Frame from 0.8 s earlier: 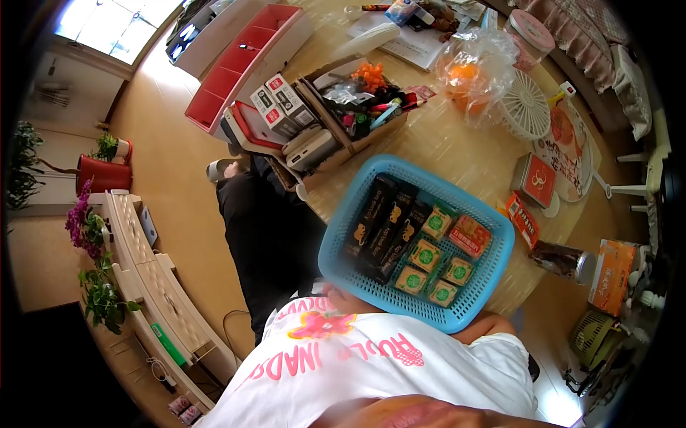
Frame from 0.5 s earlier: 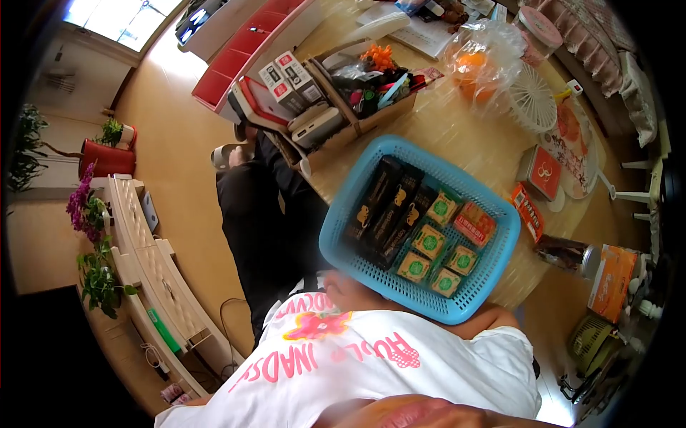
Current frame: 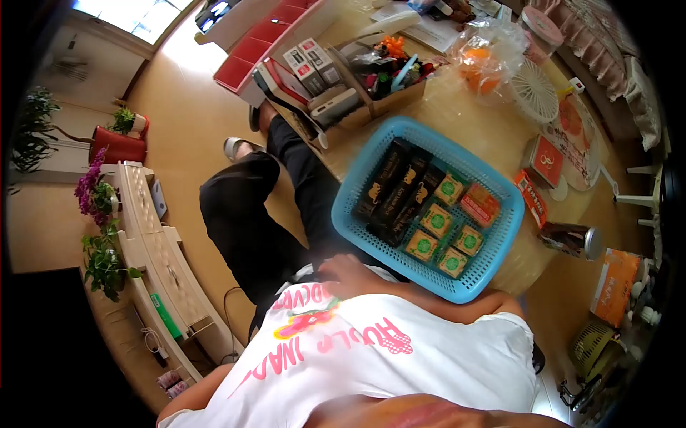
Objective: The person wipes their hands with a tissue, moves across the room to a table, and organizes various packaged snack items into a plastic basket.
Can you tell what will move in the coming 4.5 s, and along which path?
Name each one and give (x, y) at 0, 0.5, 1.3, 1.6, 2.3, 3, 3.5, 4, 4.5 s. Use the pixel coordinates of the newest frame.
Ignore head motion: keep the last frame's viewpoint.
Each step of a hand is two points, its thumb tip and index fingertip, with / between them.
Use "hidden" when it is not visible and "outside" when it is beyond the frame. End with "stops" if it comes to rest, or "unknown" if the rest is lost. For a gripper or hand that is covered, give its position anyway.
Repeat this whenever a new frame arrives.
small round pastry in a clear wrapper: hidden hidden hidden hidden hidden hidden (459, 171) (422, 231) (418, 231)
left hand: (262, 363)/(261, 359) (206, 317)/(206, 308) (300, 242)/(310, 225) (319, 205)/(326, 200) (515, 197)/(526, 195) (508, 188)/(500, 167) (455, 167)/(461, 140) (421, 230)/(428, 215) (418, 234)/(425, 218)
right hand: (326, 287)/(324, 268) (327, 268)/(333, 256) (328, 271)/(321, 263) (327, 272)/(325, 272) (370, 282)/(368, 276) (369, 284)/(373, 282) (353, 284)/(353, 278) stops

